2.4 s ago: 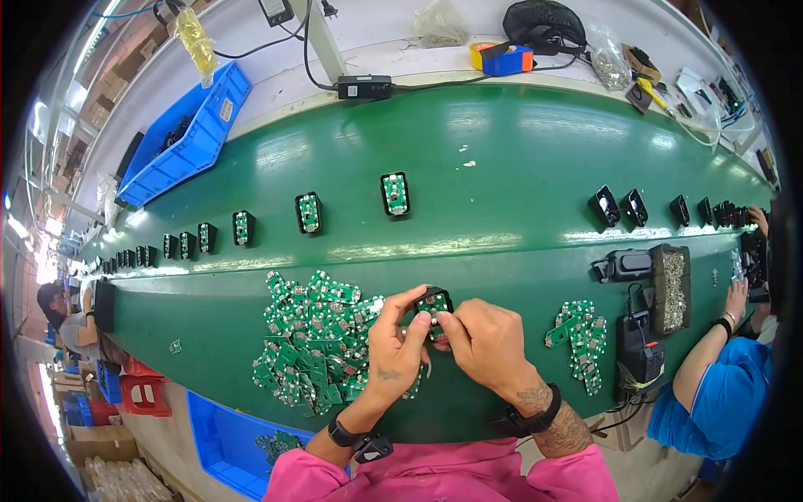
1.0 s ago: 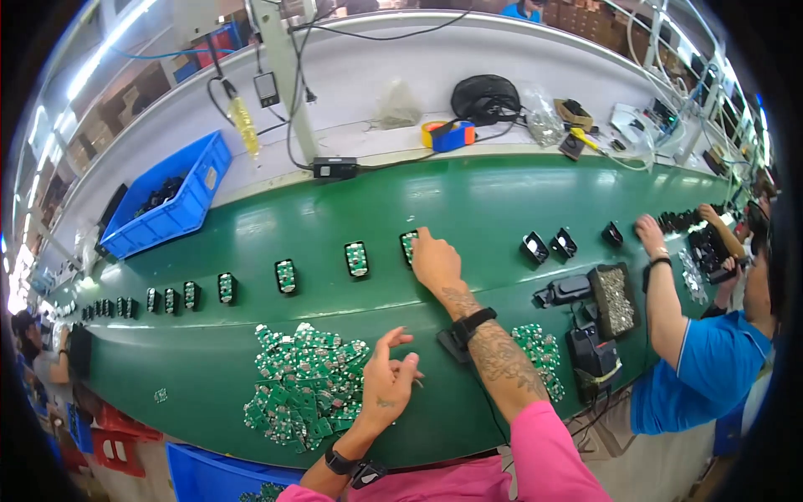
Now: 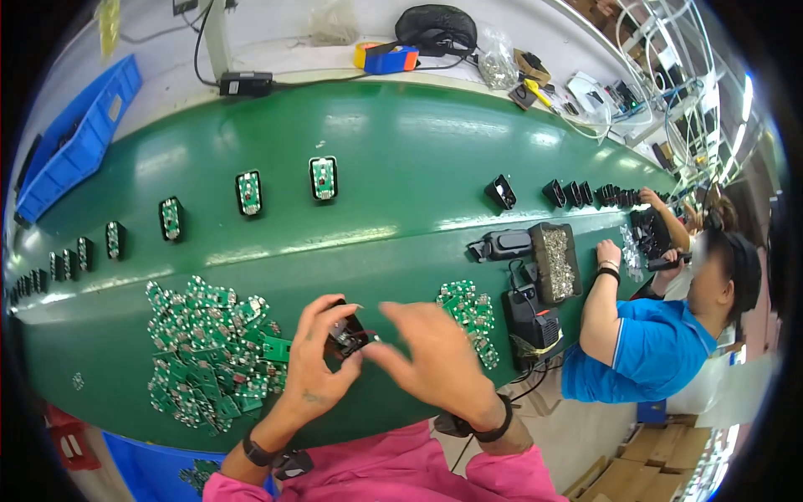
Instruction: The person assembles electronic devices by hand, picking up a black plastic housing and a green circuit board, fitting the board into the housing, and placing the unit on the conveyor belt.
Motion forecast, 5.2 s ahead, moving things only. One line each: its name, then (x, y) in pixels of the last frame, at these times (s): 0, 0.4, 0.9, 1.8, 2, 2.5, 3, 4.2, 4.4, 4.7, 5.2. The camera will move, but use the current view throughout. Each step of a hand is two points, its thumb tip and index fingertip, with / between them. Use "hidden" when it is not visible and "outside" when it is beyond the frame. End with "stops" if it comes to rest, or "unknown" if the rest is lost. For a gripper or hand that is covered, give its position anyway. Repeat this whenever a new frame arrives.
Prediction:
black plastic housing: (346, 334) (358, 331) (356, 323) (386, 315) (387, 316) (383, 316) (375, 308) (377, 308) (375, 304) (371, 299) (371, 295)
green circuit board: hidden (478, 319) (383, 355) (381, 334) (374, 326) (363, 330) (359, 325) (361, 326) (357, 320) (349, 321) (342, 317)
left hand: (361, 355)/(357, 311) (367, 356)/(364, 345) (365, 353)/(360, 344) (378, 365)/(358, 295) (372, 354)/(363, 294) (361, 343)/(360, 295) (354, 337)/(343, 287) (354, 340)/(352, 293) (350, 338)/(347, 293) (341, 338)/(327, 290) (332, 333)/(321, 286)
right hand: (377, 348)/(390, 317) (469, 323)/(484, 307) (382, 358)/(384, 330) (395, 327)/(389, 312) (386, 327)/(386, 309) (368, 338)/(360, 332) (374, 332)/(378, 332) (373, 334)/(376, 333) (368, 332)/(371, 331) (364, 325)/(367, 328) (354, 323)/(358, 323)

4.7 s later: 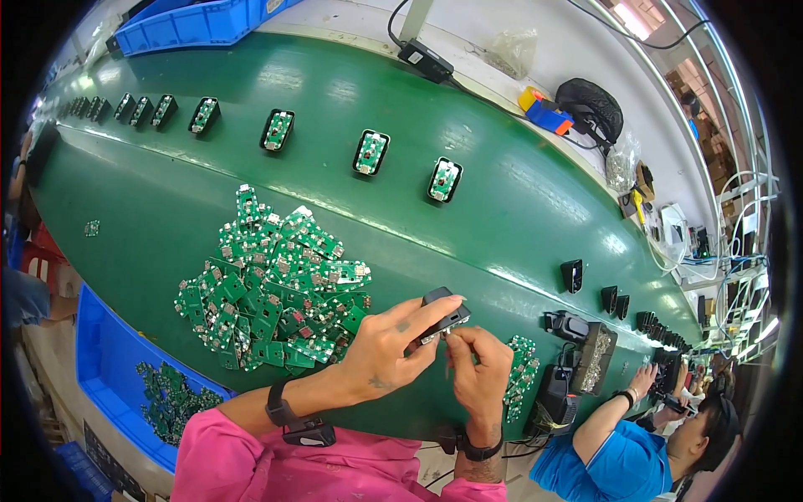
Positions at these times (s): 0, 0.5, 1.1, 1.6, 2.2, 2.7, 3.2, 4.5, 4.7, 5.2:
black plastic housing: (444, 311) (437, 301) (434, 312) (435, 321) (441, 314) (441, 307) (452, 307) (424, 304) (427, 309) (438, 309)
green circuit board: (444, 328) (438, 318) (442, 319) (439, 337) (445, 326) (432, 338) (449, 322) (422, 303) (425, 305) (439, 310)
left hand: (429, 339)/(454, 295) (425, 332)/(452, 288) (439, 325)/(453, 266) (439, 322)/(461, 281) (434, 314)/(452, 263) (415, 325)/(450, 285) (416, 325)/(448, 287) (398, 288)/(409, 291) (401, 295)/(412, 299) (414, 305)/(417, 275)
right hand: (451, 336)/(451, 340) (443, 331)/(448, 333) (468, 308)/(467, 308) (454, 321)/(456, 327) (459, 314)/(459, 319) (442, 333)/(451, 349) (445, 319)/(450, 330) (403, 359)/(434, 283) (404, 357)/(435, 286) (424, 331)/(437, 284)

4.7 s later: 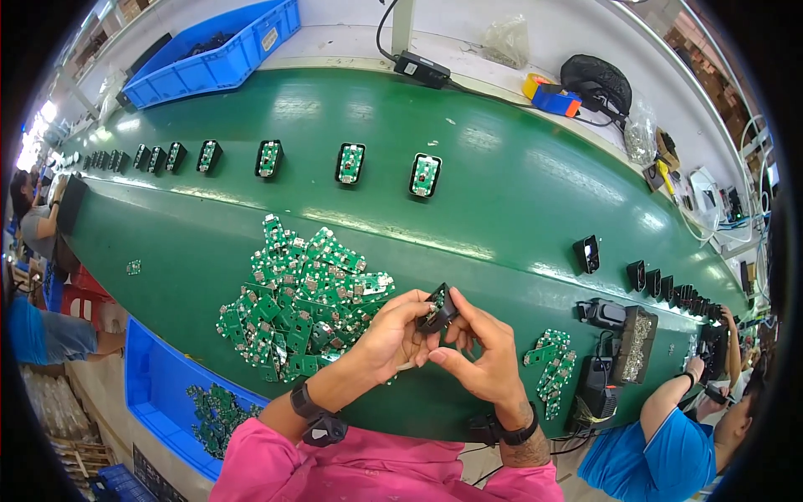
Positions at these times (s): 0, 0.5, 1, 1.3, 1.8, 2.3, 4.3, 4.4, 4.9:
black plastic housing: (437, 310) (447, 307) (460, 300) (485, 199) (464, 187) stops
green circuit board: (434, 306) (449, 308) (460, 302) (485, 199) (464, 187) stops
black plastic housing: (587, 254) (587, 254) (587, 254) (587, 254) (584, 248) (471, 349) (474, 329) stops
left hand: (423, 301)/(435, 303) (432, 309)/(432, 280) (442, 311)/(431, 269) (444, 318)/(433, 276) (450, 340)/(455, 309) (459, 360)/(470, 316) (459, 345)/(463, 297) (459, 344)/(464, 297) (452, 341)/(460, 298)
right hand: (427, 360)/(451, 288) (446, 333)/(455, 286) (456, 311)/(461, 290) (472, 203)/(473, 213) (576, 240)/(595, 233) (446, 360)/(474, 337) (474, 358)/(476, 349) (474, 357)/(476, 348) (483, 340)/(476, 329)

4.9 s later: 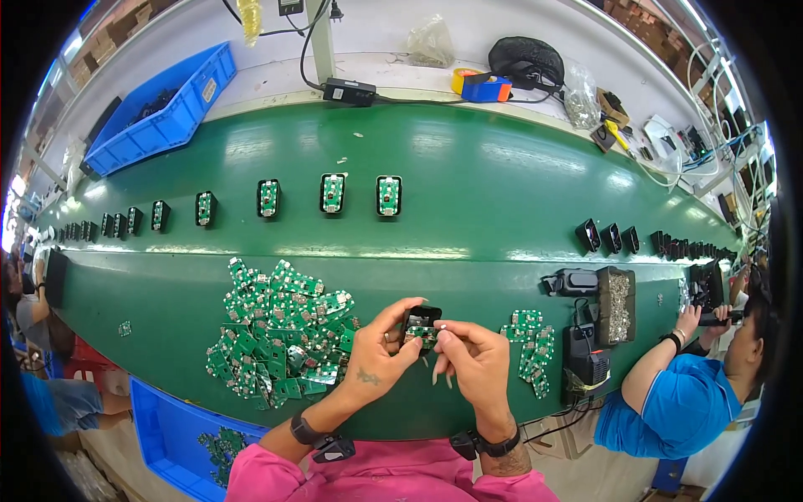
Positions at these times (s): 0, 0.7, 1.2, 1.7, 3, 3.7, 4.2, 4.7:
black plastic housing: (423, 325) (420, 324) (423, 325) (417, 320) (389, 300) (410, 306) (395, 301) (397, 302)
green circuit board: (423, 334) (423, 335) (428, 335) (419, 331) (392, 312) (424, 321) (397, 322) (410, 326)
left hand: (419, 341)/(417, 299) (419, 345)/(422, 307) (422, 348)/(435, 316) (418, 344)/(426, 311) (406, 332)/(383, 280) (414, 341)/(411, 296) (406, 327)/(406, 296) (412, 329)/(410, 293)
right hand: (447, 334)/(438, 325) (439, 347)/(444, 348) (442, 352)/(448, 351) (437, 346)/(442, 346) (436, 313)/(435, 308) (440, 318)/(442, 331) (417, 330)/(420, 340) (436, 327)/(443, 345)

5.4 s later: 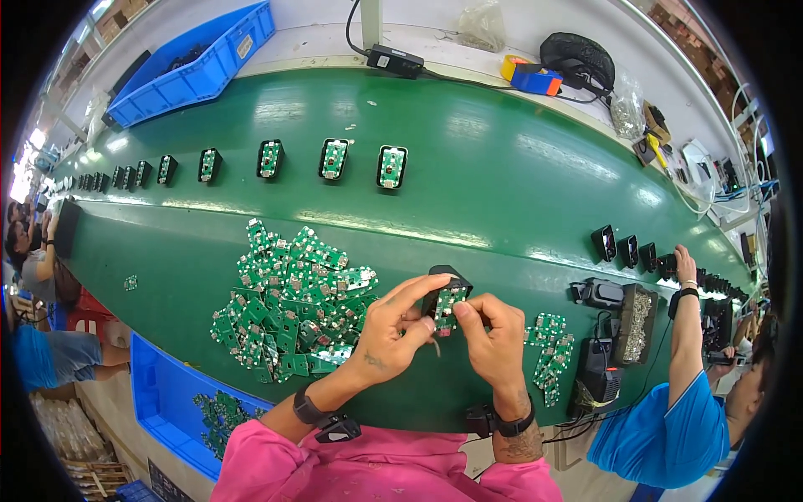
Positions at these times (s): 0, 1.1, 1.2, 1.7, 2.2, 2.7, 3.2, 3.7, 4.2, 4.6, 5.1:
black plastic housing: (448, 291) (441, 312) (440, 315) (421, 311) (417, 276) (441, 175) (416, 167) stops
green circuit board: (448, 309) hidden hidden (417, 306) (417, 274) (442, 173) (416, 167) stops
black plastic housing: (604, 243) (604, 243) (604, 243) (604, 243) (604, 243) (604, 243) (608, 248) (510, 346) (478, 346) (463, 348) (464, 352)
green circuit board: hidden hidden hidden hidden hidden hidden hidden (556, 395) (556, 395) (544, 394) (465, 367)
left hand: (430, 318)/(443, 280) (427, 319)/(434, 287) (425, 319)/(432, 288) (410, 299)/(422, 305) (412, 287)/(403, 254) (429, 307)/(426, 279) (428, 315)/(426, 282) (436, 327)/(437, 287) (441, 354)/(443, 350) (452, 359)/(446, 360) (446, 367)/(461, 359)
right hand: (455, 306)/(461, 315) (441, 318)/(449, 287) (436, 321)/(451, 287) (419, 337)/(435, 286) (435, 283)/(440, 277) (444, 179)/(460, 194) (583, 236)/(598, 229) (431, 321)/(446, 309) (484, 383)/(499, 371) (536, 402)/(553, 393) (458, 383)/(478, 358)

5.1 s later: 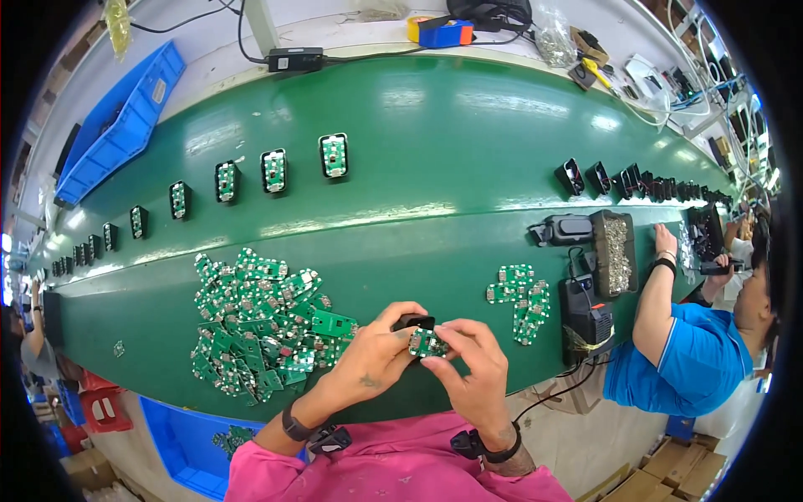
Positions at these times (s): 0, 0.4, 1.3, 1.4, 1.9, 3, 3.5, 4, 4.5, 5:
black plastic housing: (413, 331) (411, 329) (422, 337) (422, 337) (424, 336) (420, 320) (409, 305) (418, 323) (405, 320) (375, 285)
green circuit board: (428, 344) (427, 345) (417, 338) (416, 338) (416, 338) (425, 333) (416, 312) (407, 330) (405, 337) (376, 302)
left hand: (413, 347)/(425, 335) (417, 352)/(428, 324) (420, 345)/(435, 312) (421, 346)/(435, 313) (423, 347)/(437, 316) (416, 345)/(441, 308) (410, 325)/(414, 284) (410, 340)/(408, 291) (395, 330)/(402, 297) (354, 309)/(354, 267)
right hand: (428, 361)/(440, 331) (428, 361)/(436, 332) (438, 343)/(433, 330) (435, 342)/(429, 332) (430, 341)/(426, 342) (435, 345)/(437, 343) (434, 321)/(439, 314) (418, 334)/(424, 329) (404, 320)/(407, 337) (386, 312)/(395, 317)

